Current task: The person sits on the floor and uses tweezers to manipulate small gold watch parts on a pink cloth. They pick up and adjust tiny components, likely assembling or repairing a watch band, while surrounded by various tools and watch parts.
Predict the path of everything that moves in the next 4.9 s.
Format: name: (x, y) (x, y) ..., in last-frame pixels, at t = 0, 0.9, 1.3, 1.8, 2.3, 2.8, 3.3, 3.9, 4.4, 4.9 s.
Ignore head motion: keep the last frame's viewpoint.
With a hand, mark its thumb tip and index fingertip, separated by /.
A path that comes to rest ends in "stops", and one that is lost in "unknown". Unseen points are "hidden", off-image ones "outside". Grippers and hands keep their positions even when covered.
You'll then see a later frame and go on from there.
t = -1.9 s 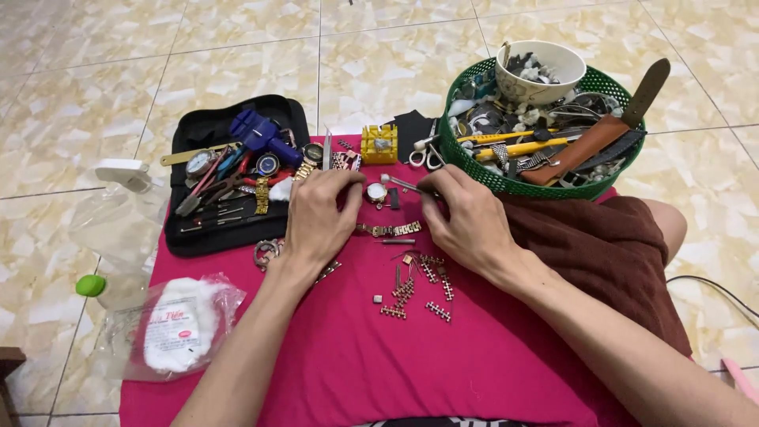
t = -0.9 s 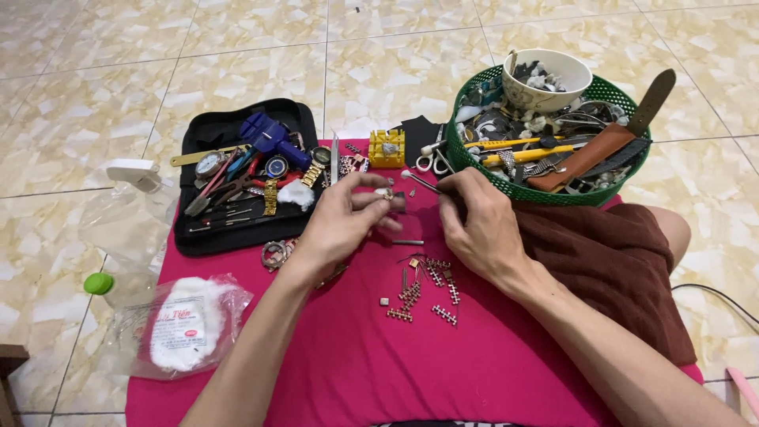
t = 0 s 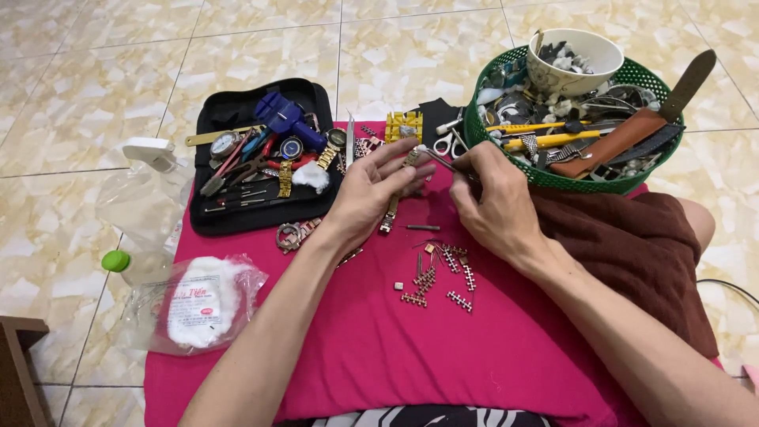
metal tweezers with cotton tip: (442, 163) (438, 173) (441, 174) (442, 167) (442, 166) (440, 167) (439, 167) (437, 168) (432, 174) (433, 173)
gold metal watch band: (397, 193) (399, 194) (400, 195) (397, 203) (387, 212) (388, 207) stops
left hand: (412, 175)/(413, 138) (419, 197)/(415, 139) (419, 197)/(416, 139) (406, 184)/(412, 150) (397, 167)/(396, 163) (403, 170)/(407, 157) (406, 169)/(409, 155) (409, 171)/(407, 158) (413, 176)/(411, 163) (406, 170)/(406, 156)
right hand: (459, 175)/(455, 165) (454, 187)/(450, 178) (455, 188)/(447, 180) (459, 182)/(456, 172) (460, 181)/(455, 172) (458, 182)/(453, 173) (457, 182)/(453, 172) (457, 182)/(449, 173) stops

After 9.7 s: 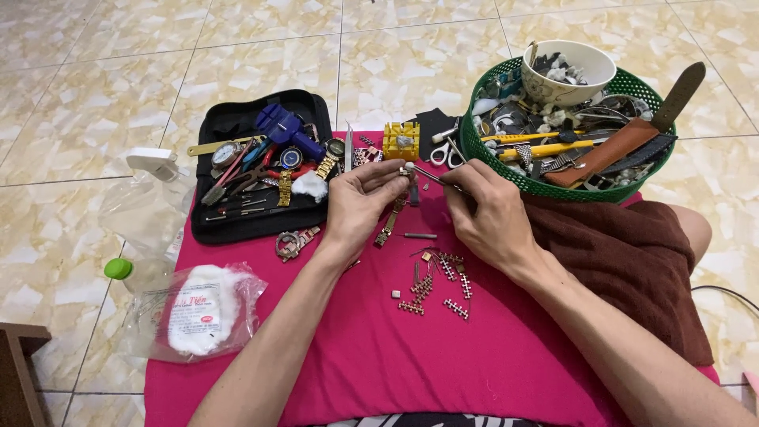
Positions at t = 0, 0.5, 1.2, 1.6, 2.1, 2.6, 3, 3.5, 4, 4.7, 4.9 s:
left hand: (411, 185)/(403, 161) (412, 185)/(404, 161) (411, 186)/(403, 164) (414, 187)/(405, 164) (412, 186)/(403, 164) (411, 180)/(404, 160) (402, 169)/(401, 159) (403, 169)/(401, 160) (411, 185)/(401, 159) stops

